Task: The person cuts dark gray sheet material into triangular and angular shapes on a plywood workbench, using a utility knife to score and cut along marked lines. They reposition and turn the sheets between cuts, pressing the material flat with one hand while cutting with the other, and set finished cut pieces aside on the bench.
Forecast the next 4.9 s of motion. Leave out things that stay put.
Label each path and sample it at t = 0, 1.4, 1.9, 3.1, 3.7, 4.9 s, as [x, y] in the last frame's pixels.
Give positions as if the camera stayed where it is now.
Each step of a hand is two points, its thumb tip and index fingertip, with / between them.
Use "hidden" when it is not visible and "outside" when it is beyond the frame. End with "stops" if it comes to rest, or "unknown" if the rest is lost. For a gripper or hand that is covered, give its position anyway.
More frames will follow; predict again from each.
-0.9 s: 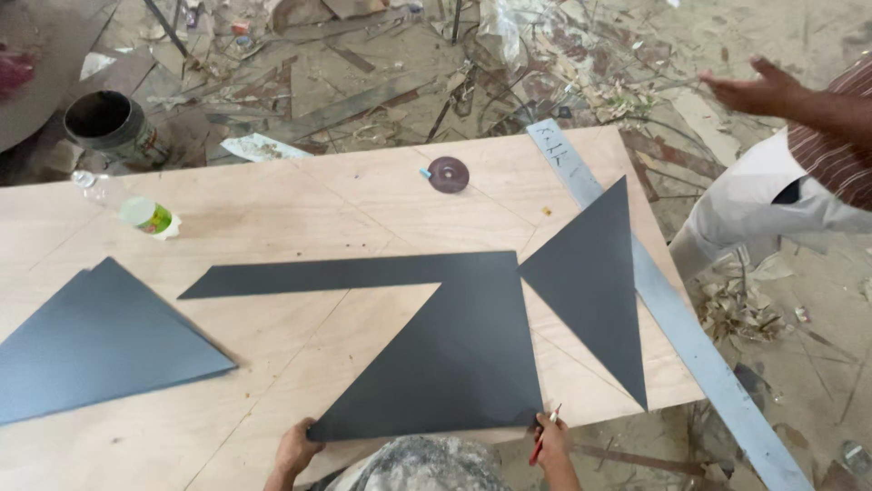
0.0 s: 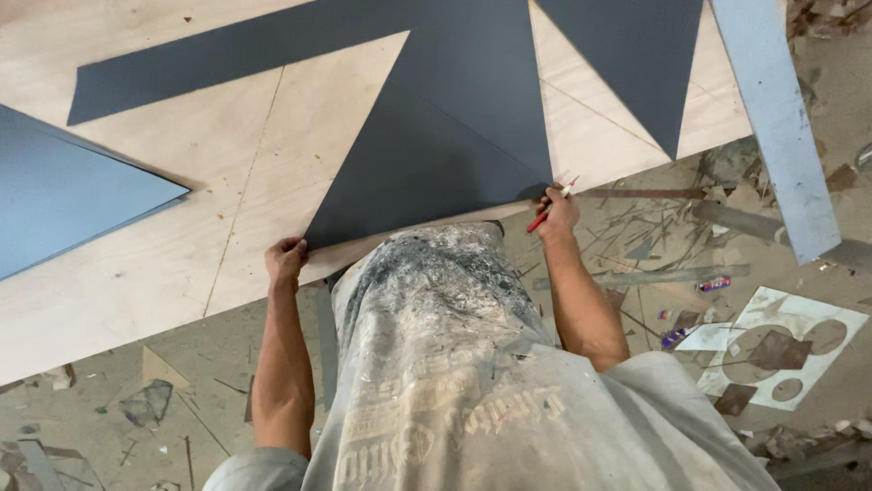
dark gray angular sheet with long strip: [443, 116] [450, 113] [453, 101] [451, 125] [452, 123] [451, 116]
red and white utility knife: [550, 206] [558, 199] [571, 186] [571, 191] [571, 192] [563, 204]

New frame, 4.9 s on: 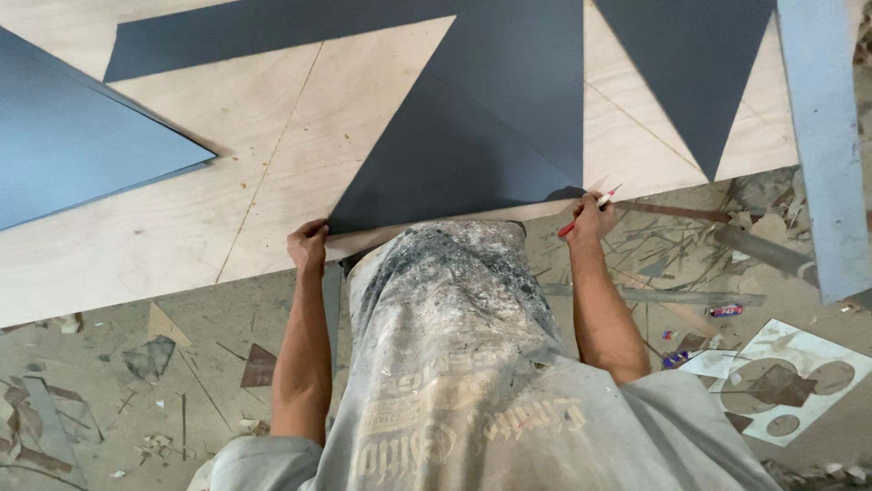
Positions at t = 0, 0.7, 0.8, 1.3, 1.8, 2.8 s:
red and white utility knife: [590, 211] [589, 213] [588, 213] [588, 211] [588, 190] [586, 182]
right hand: [585, 185]/[595, 182] [587, 184]/[593, 183] [587, 184]/[593, 183] [590, 183]/[596, 185] [572, 174]/[586, 172] [562, 178]/[580, 175]

